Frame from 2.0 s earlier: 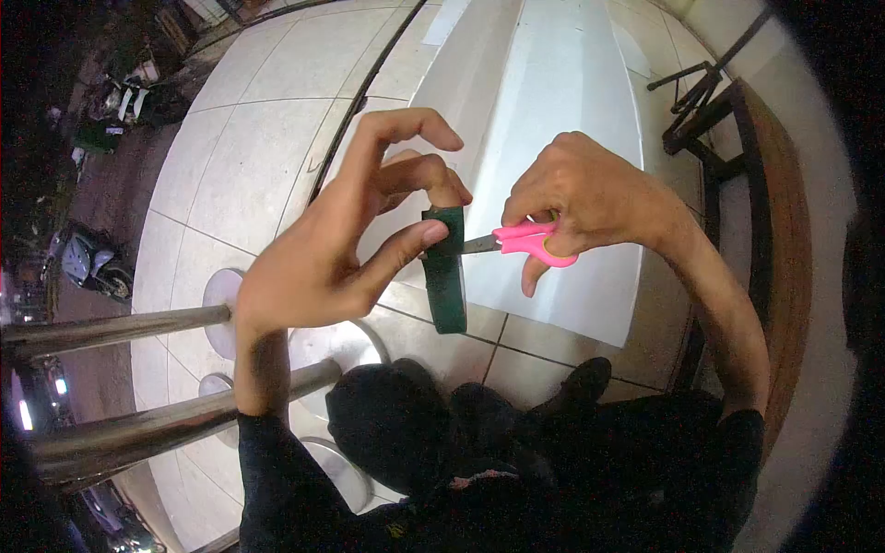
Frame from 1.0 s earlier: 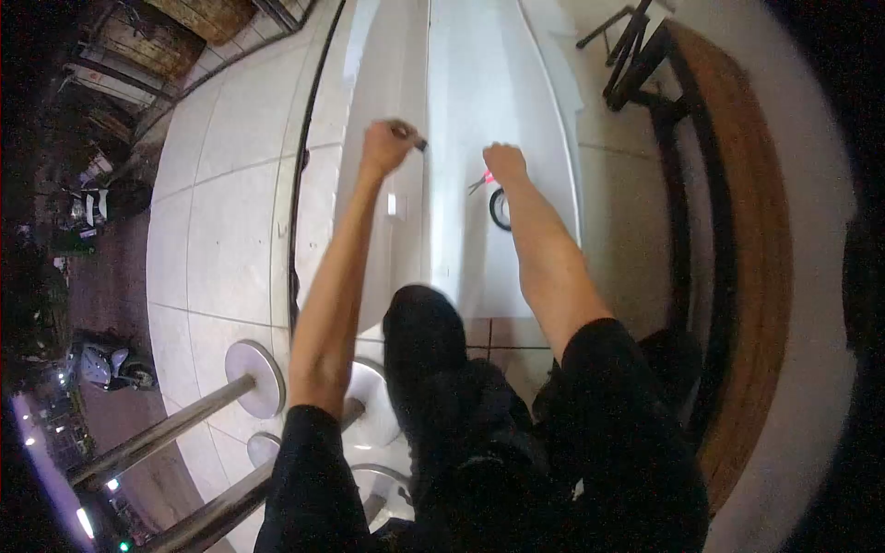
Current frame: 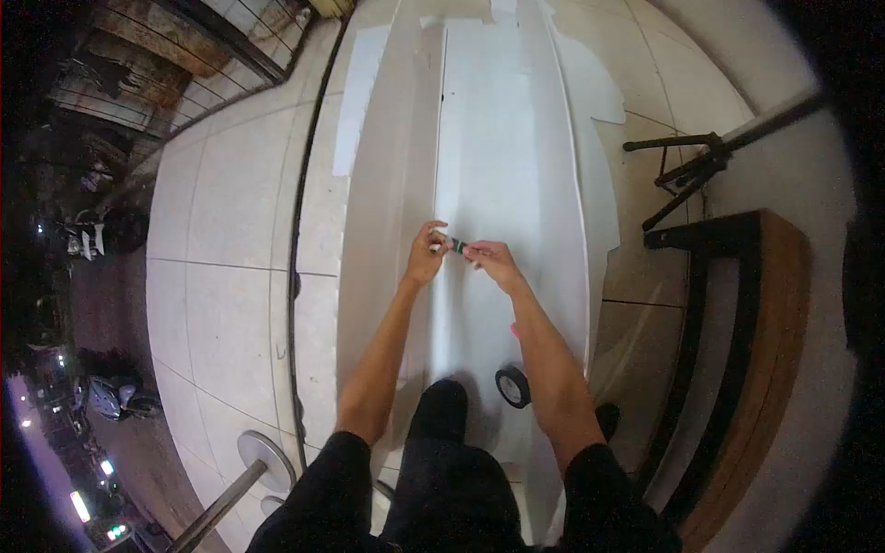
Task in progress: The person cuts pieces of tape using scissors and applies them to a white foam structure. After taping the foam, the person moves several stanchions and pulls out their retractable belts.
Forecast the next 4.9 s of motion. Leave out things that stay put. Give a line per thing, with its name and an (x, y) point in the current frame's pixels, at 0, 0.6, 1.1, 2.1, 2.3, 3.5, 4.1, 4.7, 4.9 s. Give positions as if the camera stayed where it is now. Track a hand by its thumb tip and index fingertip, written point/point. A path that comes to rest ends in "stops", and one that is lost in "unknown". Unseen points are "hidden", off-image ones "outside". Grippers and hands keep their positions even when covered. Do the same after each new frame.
pink-handled scissors: (514, 329) hidden hidden hidden hidden (515, 369) (466, 455) stops
roll of dark green tape: (512, 387) (512, 387) hidden hidden hidden (503, 419) (500, 454) (444, 439) (445, 446)
piece of dark green tape: (459, 247) (435, 209) stops
left hand: (455, 238)/(446, 219) (428, 202)/(421, 206) (429, 202)/(421, 205) (426, 201)/(412, 198) (428, 200)/(411, 200) (512, 389)/(525, 373) (495, 440)/(486, 438) (428, 488)/(423, 458) (436, 492)/(435, 470)
right hand: (467, 248)/(466, 250) (441, 206)/(445, 205) (441, 206)/(446, 206) (444, 202)/(463, 195) (444, 205)/(466, 192) (496, 431)/(518, 419) (485, 482)/(513, 467) (444, 469)/(436, 451) (445, 481)/(436, 460)

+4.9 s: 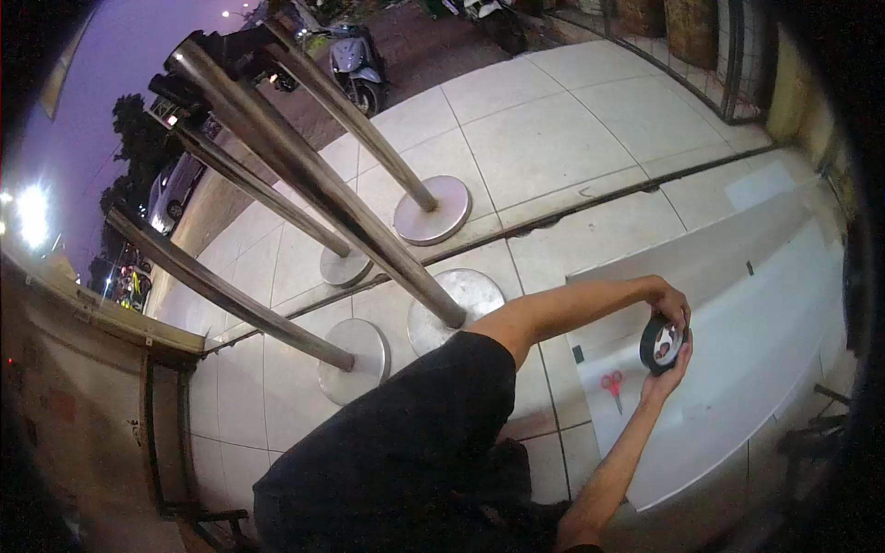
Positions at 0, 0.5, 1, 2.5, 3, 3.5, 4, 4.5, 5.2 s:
pink-handled scissors: (614, 388) (614, 388) (614, 388) (614, 388) (614, 388) (614, 388) (614, 388) (617, 395) (625, 404)
roll of dark green tape: (665, 343) (677, 308) (662, 312) (660, 327) (666, 353) (668, 358) (672, 351) (662, 345) (660, 336)
left hand: (678, 337)/(679, 331) (688, 276)/(687, 272) (673, 284)/(673, 290) (653, 303)/(657, 317) (670, 343)/(672, 325) (680, 344)/(689, 331) (690, 317)/(691, 311) (696, 310)/(693, 300) (696, 310)/(694, 300)
right hand: (683, 341)/(684, 329) (684, 326)/(694, 320) (688, 331)/(686, 324) (693, 349)/(703, 347) (670, 340)/(692, 348) (661, 354)/(692, 349) (636, 379)/(651, 391) (616, 397)/(627, 392) (623, 408)/(628, 412)

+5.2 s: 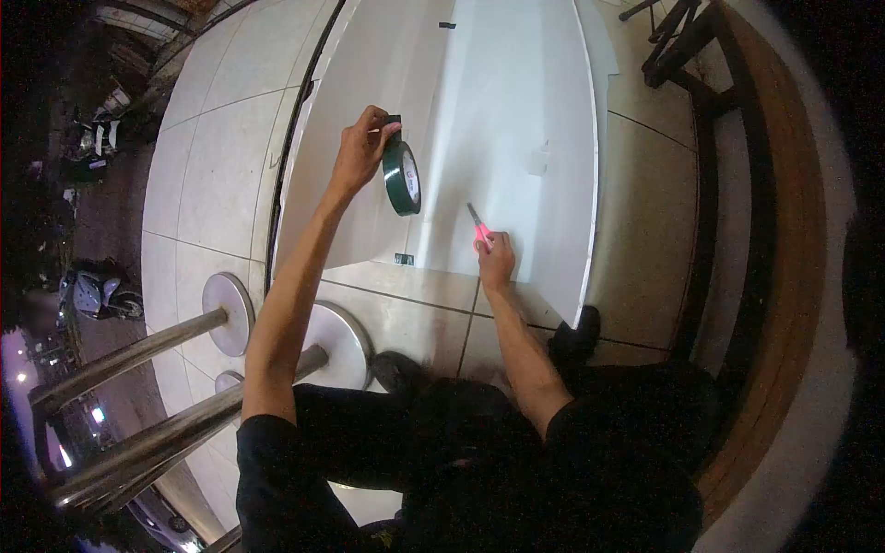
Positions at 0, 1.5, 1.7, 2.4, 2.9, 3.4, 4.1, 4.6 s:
pink-handled scissors: (481, 231) (250, 320) (290, 304) (333, 281) (335, 291) (346, 281) (455, 241) (467, 198)
roll of dark green tape: (402, 177) (295, 333) (310, 346) (325, 324) (333, 323) (330, 318) (449, 217) (473, 200)
piece of dark green tape: hidden hidden hidden hidden hidden (239, 310) (241, 211) (144, 32)
left hand: (398, 119)/(387, 116) (162, 306)/(181, 299) (165, 322)/(185, 311) (205, 298)/(223, 294) (214, 297)/(233, 284) (216, 293)/(231, 276) (227, 205)/(241, 186) (137, 36)/(153, 31)
right hand: (483, 237)/(490, 233) (279, 350)/(259, 304) (324, 336)/(289, 281) (362, 325)/(331, 269) (346, 331)/(330, 280) (349, 316)/(337, 287) (439, 252)/(460, 252) (460, 184)/(482, 186)

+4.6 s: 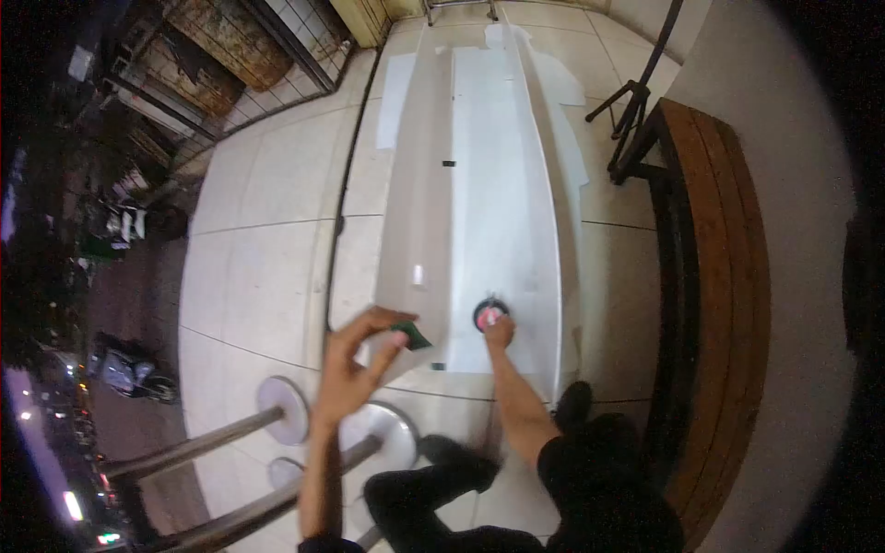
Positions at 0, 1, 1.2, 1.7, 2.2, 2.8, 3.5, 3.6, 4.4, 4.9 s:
pink-handled scissors: (488, 315) (490, 283) stops
piece of dark green tape: (412, 335) (56, 335) (51, 276) (98, 58) outside (448, 8) (455, 54) stops
left hand: (414, 339)/(414, 333) (43, 343)/(42, 331) (49, 282)/(50, 276) (97, 60)/(113, 43) outside outside (449, 51)/(451, 49) stops
right hand: (486, 314)/(501, 313) (46, 338)/(49, 328) (41, 262)/(48, 219) unknown

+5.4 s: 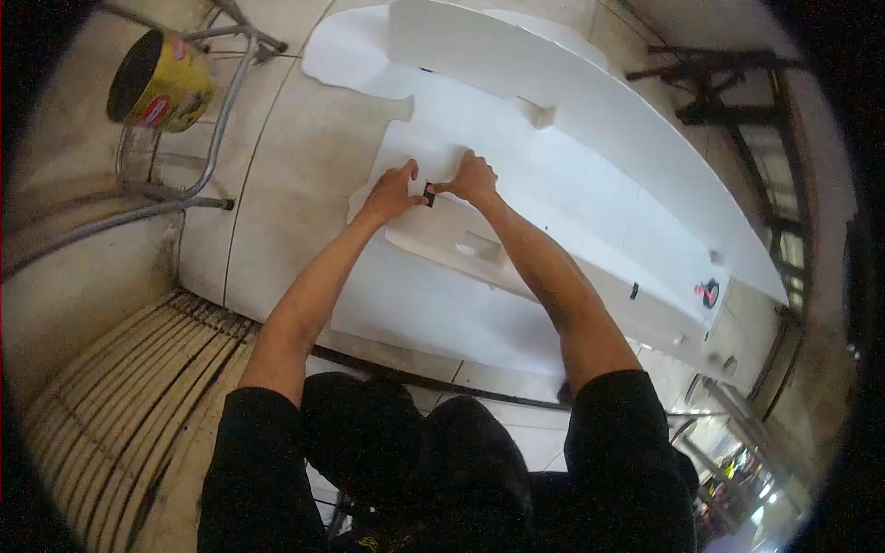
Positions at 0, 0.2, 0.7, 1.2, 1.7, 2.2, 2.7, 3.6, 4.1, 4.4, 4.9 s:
pink-handled scissors: (704, 292) (704, 292) (704, 292) (704, 292) (704, 292) (704, 292) (704, 292) (745, 297) (784, 431) (756, 539) hidden
roll of dark green tape: (711, 293) (711, 293) (711, 293) (711, 293) (711, 293) (711, 290) (712, 287) (717, 278) (749, 448) outside hidden
left hand: (427, 200)/(412, 175) (426, 197)/(408, 163) (436, 196)/(419, 188) (429, 192)/(415, 183) (430, 192)/(413, 176) (414, 173)/(404, 161) (279, 153)/(261, 147) (728, 275)/(725, 252) (756, 483)/(786, 441) unknown
right hand: (428, 189)/(466, 161) (429, 192)/(462, 159) (435, 185)/(467, 159) (436, 190)/(470, 159) (453, 176)/(454, 157) (734, 283)/(737, 277) (710, 282)/(715, 283) (735, 286)/(735, 286) (781, 447)/(782, 429) unknown

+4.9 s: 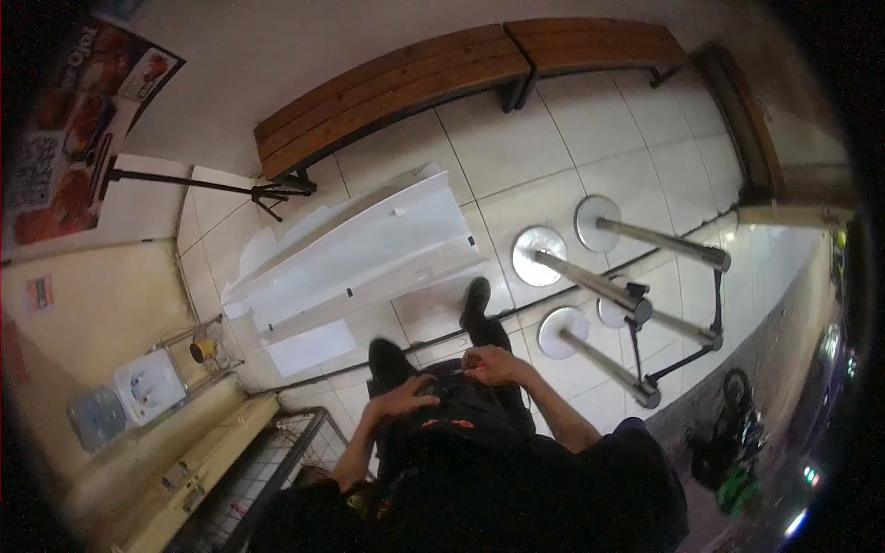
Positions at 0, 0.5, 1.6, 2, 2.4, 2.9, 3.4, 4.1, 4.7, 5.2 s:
pink-handled scissors: (473, 369) (580, 199) (432, 171) (473, 192) (475, 200) (470, 202) (460, 215) (470, 211) (469, 203) (468, 203)
roll of dark green tape: (426, 390) (442, 238) (436, 187) (472, 205) (476, 213) (475, 216) (471, 213) (473, 209) (477, 206) (483, 211)
left hand: (438, 397)/(433, 376) (418, 210)/(450, 205) (418, 210)/(415, 201) (449, 215)/(451, 214) (458, 210)/(459, 212) (458, 223)/(462, 224) (452, 223)/(454, 223) (456, 223)/(459, 222) stops
right hand: (467, 369)/(467, 361) (576, 196)/(568, 192) (416, 174)/(424, 179) (462, 194)/(470, 196) (470, 198)/(468, 204) (471, 200)/(466, 204) (463, 214)/(455, 214) (470, 208)/(465, 209) (472, 196)/(465, 198) (469, 199)/(464, 199)

